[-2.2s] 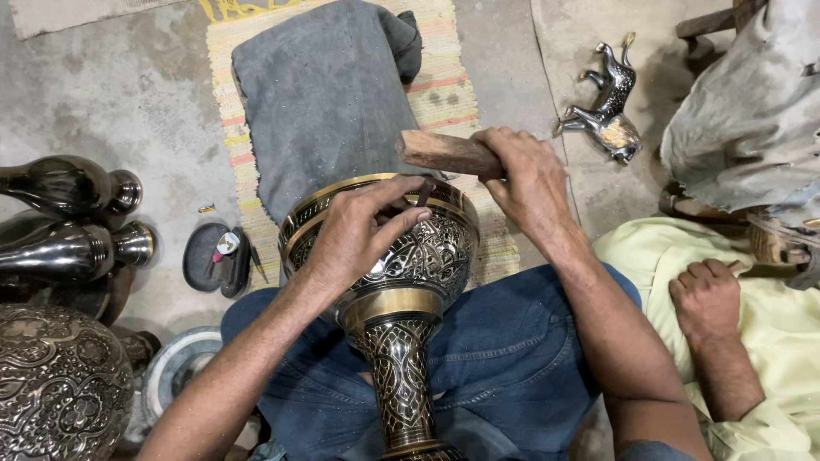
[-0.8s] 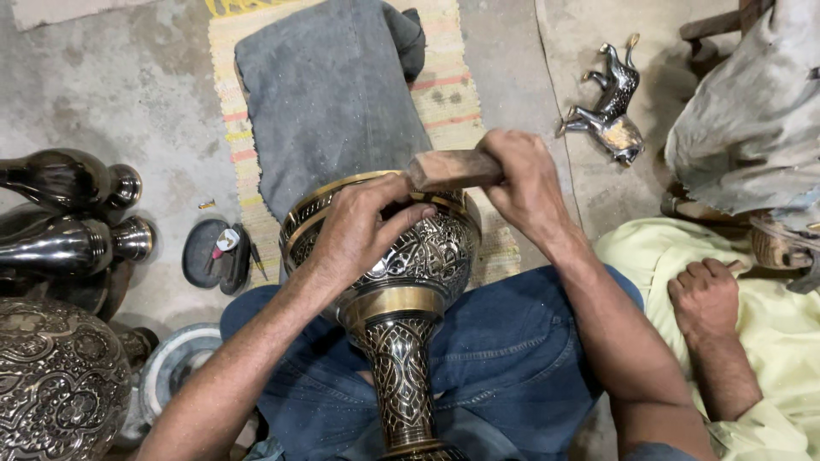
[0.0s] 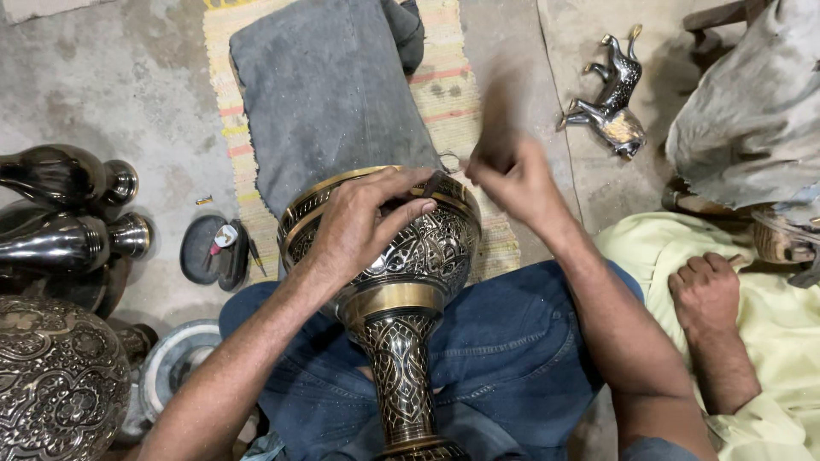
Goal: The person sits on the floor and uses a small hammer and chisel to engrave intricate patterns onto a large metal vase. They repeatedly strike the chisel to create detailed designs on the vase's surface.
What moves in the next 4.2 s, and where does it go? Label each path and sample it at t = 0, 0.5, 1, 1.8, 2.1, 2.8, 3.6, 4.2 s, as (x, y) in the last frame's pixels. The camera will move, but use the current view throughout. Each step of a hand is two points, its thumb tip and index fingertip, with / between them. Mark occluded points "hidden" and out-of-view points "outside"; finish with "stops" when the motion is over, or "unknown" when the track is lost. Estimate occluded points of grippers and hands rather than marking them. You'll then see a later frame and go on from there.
wooden mallet stick: (497, 128) (463, 168) (464, 154) (493, 142) (458, 167) (441, 125) (462, 85) (440, 148)
small metal chisel: (430, 184) (419, 195) (423, 188) (421, 185) (413, 189) (390, 178) (392, 176) (391, 185)
left hand: (431, 212)/(430, 177) (430, 216)/(428, 189) (424, 212)/(423, 177) (423, 209)/(422, 175) (418, 212)/(412, 191) (398, 201)/(384, 173) (398, 201)/(384, 172) (402, 202)/(387, 179)
right hand: (470, 175)/(480, 173) (487, 178)/(484, 157) (490, 174)/(488, 153) (471, 165)/(489, 158) (472, 181)/(476, 164) (461, 131)/(454, 113) (450, 131)/(453, 91) (469, 160)/(460, 140)

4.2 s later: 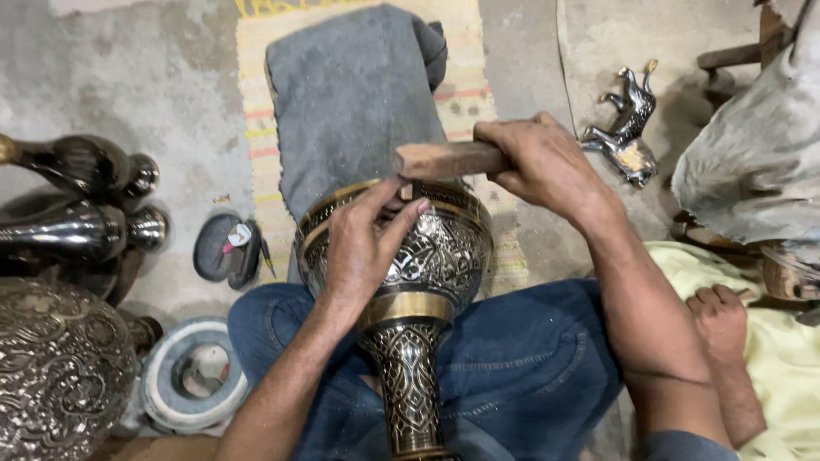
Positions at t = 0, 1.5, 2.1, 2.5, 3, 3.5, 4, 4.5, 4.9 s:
wooden mallet stick: (464, 158) (447, 158) (446, 161) (459, 128) (461, 163) (461, 165) (488, 124) (455, 170) (458, 165)
left hand: (425, 206)/(411, 183) (427, 208)/(418, 194) (424, 213)/(413, 204) (419, 217)/(414, 186) (421, 213)/(414, 187) (425, 211)/(414, 190) (422, 213)/(418, 183) (423, 217)/(418, 202) (424, 218)/(421, 192)
right hand: (491, 171)/(484, 151) (473, 158)/(460, 136) (474, 165)/(469, 150) (474, 169)/(481, 141) (477, 182)/(476, 154) (485, 166)/(477, 142) (468, 164)/(478, 128) (481, 171)/(478, 161) (483, 176)/(472, 154)

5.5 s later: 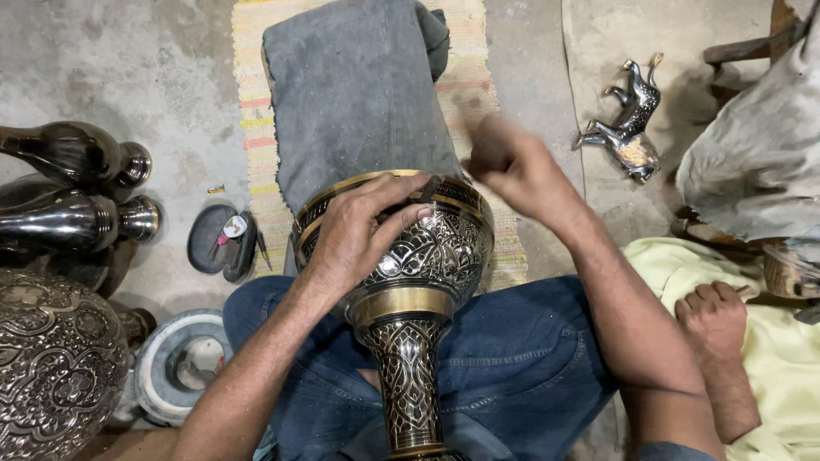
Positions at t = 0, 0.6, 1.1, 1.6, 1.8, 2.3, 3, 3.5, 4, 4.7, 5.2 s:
wooden mallet stick: (484, 145) (461, 143) (468, 160) (475, 146) (485, 127) (494, 103) (464, 154) (459, 166) (485, 159) (496, 174) (494, 181)
small metal chisel: (428, 190) (407, 178) (413, 188) (414, 184) (416, 180) (417, 178) (416, 185) (404, 194) (439, 181) (447, 187) (448, 186)
left hand: (427, 213)/(429, 180) (408, 206)/(402, 178) (416, 211)/(407, 180) (416, 208)/(408, 178) (417, 206)/(412, 173) (416, 204)/(410, 169) (415, 213)/(408, 183) (418, 213)/(407, 194) (430, 206)/(437, 179) (436, 212)/(445, 180) (440, 213)/(450, 180)
right hand: (476, 176)/(470, 149) (483, 159)/(474, 123) (495, 168)/(487, 145) (484, 166)/(494, 145) (485, 162)/(496, 145) (479, 162)/(489, 135) (487, 182)/(478, 149) (492, 176)/(489, 157) (483, 188)/(490, 159) (515, 174)/(518, 163) (519, 181)/(512, 171)

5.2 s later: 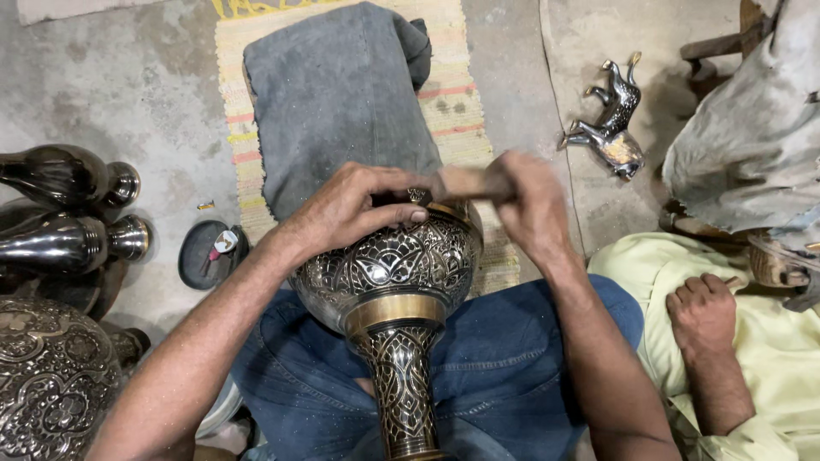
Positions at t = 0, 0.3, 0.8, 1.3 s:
wooden mallet stick: (477, 184) (476, 174) (480, 177) (530, 148)

